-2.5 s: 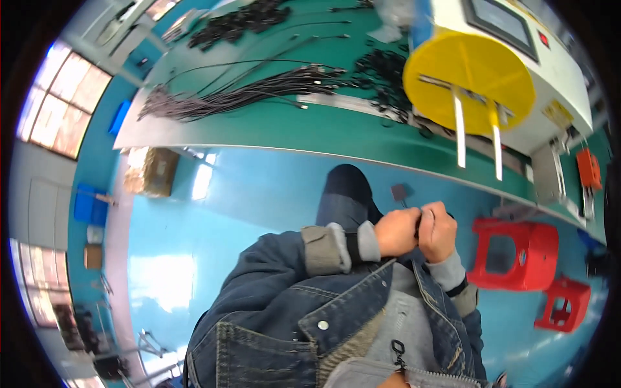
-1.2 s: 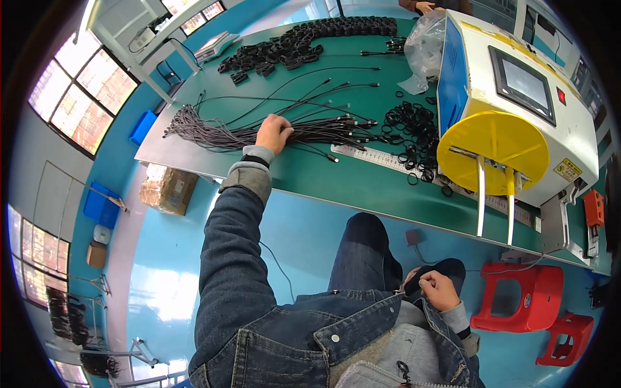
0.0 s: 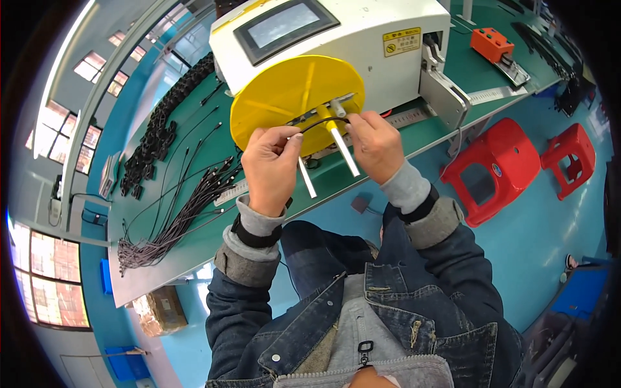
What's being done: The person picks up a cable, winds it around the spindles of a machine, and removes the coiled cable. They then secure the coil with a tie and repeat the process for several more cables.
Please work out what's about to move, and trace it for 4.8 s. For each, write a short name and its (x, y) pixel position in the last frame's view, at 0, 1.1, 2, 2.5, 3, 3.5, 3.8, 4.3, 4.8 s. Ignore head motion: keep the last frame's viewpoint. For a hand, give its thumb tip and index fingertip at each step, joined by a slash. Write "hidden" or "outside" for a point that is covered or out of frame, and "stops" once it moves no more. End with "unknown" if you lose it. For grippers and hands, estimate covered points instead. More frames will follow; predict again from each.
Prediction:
black cable: (318, 122) (301, 143) (334, 144) (331, 143) (326, 145) (332, 148) (352, 186) (352, 248) (332, 242)
left hand: (299, 138)/(297, 134) (281, 169)/(274, 155) (323, 163)/(319, 136) (328, 161)/(317, 135) (328, 162)/(293, 126) (329, 158)/(316, 147) (353, 199)/(338, 192) (351, 235)/(360, 238) (343, 252)/(344, 260)
right hand: (350, 129)/(350, 119) (392, 197)/(393, 194) (361, 172)/(362, 167) (347, 159)/(349, 143) (332, 160)/(333, 107) (329, 156)/(341, 135) (345, 185)/(356, 171) (349, 241)/(351, 231) (333, 245)/(334, 233)

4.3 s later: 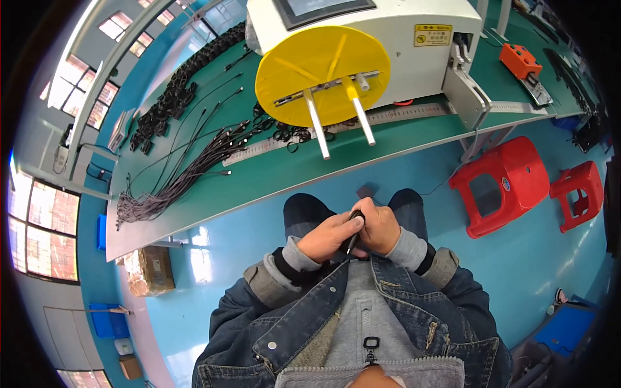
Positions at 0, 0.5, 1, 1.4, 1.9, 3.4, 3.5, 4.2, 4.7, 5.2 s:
black cable: (354, 225) (335, 218) (276, 210) (287, 193) (336, 188) (354, 219) (354, 215) (346, 222) (356, 217) (342, 220)
black elastic tie: hidden hidden hidden (305, 190) (350, 207) (355, 219) (354, 219) (346, 223) hidden hidden
left hand: (356, 211)/(363, 217) (344, 228)/(344, 238) (279, 208)/(292, 204) (293, 188)/(301, 184) (348, 193)/(348, 189) (356, 210)/(365, 222) (364, 222)/(363, 232) (358, 204)/(355, 226) (356, 235)/(352, 228) (349, 229)/(345, 223)
right hand: (352, 219)/(356, 208) (335, 221)/(338, 210) (290, 152)/(291, 142) (309, 182)/(310, 191) (360, 210)/(355, 216) (367, 209)/(373, 202) (363, 211)/(367, 204) (359, 211)/(360, 206) (359, 218)/(357, 212) (336, 206)/(344, 207)

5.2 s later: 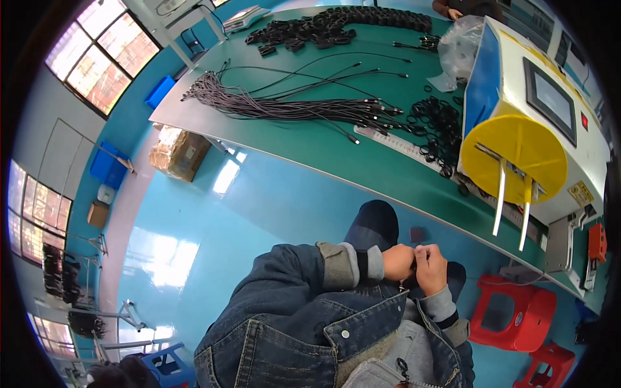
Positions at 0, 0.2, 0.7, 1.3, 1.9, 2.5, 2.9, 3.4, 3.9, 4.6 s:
black cable: (414, 260) (389, 217) hidden hidden hidden hidden hidden hidden hidden hidden
black cable: hidden hidden hidden (297, 91) (316, 121) (496, 259) (514, 198) (499, 176) (499, 170) (507, 191)
left hand: (413, 271)/(412, 263) (391, 228)/(383, 230) (297, 118)/(295, 113) (288, 93)/(288, 92) (314, 116)/(314, 114) (456, 239)/(458, 235) (481, 190)/(485, 181) (477, 175)/(477, 169) (476, 170)/(474, 166) (475, 192)/(476, 179)
right hand: (423, 248)/(425, 251) (427, 256)/(423, 262) (411, 274)/(410, 276) (414, 277)/(413, 279) (432, 278)/(434, 267) (526, 298)/(546, 295) (529, 239)/(542, 231) (515, 202)/(523, 199) (523, 224)/(525, 226) (479, 262)/(478, 262)

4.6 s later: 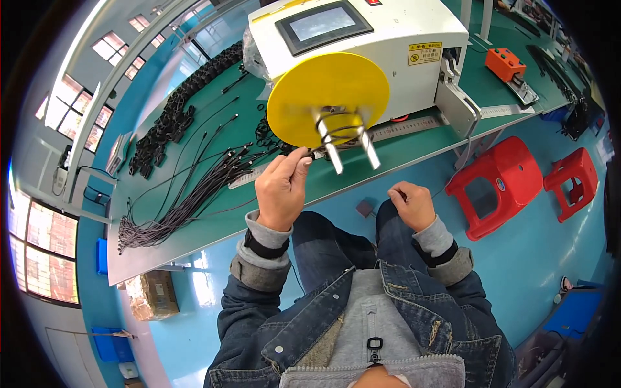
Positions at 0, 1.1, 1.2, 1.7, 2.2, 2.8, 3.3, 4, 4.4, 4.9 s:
black cable: (337, 131) (351, 138) (350, 139) (355, 142) (370, 175) (352, 225) (360, 226) (351, 236) (346, 243) (317, 219)
left hand: (309, 160)/(304, 151) (345, 155)/(318, 124) (337, 154)/(311, 117) (350, 163)/(336, 132) (368, 187)/(353, 179) (348, 201)/(362, 215) (373, 230)/(361, 247) (364, 248)/(356, 258) (358, 255)/(351, 263) (333, 224)/(336, 229)
right hand: (393, 191)/(394, 191) (358, 166)/(375, 152) (355, 160)/(373, 136) (350, 166)/(366, 121) (365, 179)/(375, 163) (353, 213)/(361, 206) (361, 229)/(366, 219) (352, 238)/(355, 232) (348, 241)/(352, 234) (331, 188)/(331, 176)

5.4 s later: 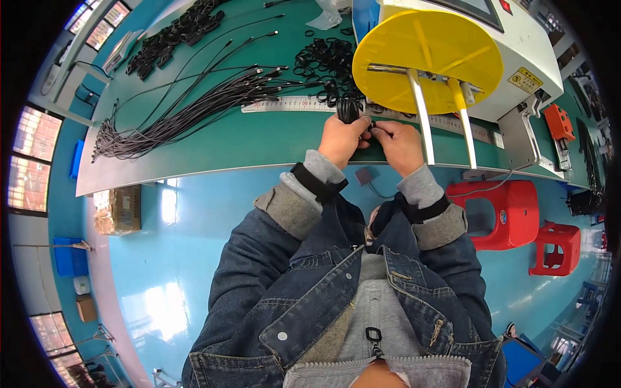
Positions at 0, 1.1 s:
black cable: (348, 113) (361, 143)
black elastic tie: (373, 125) (385, 163)
left hand: (368, 119)/(367, 121) (376, 150)/(372, 141)
right hand: (374, 129)/(377, 125) (384, 160)/(377, 162)

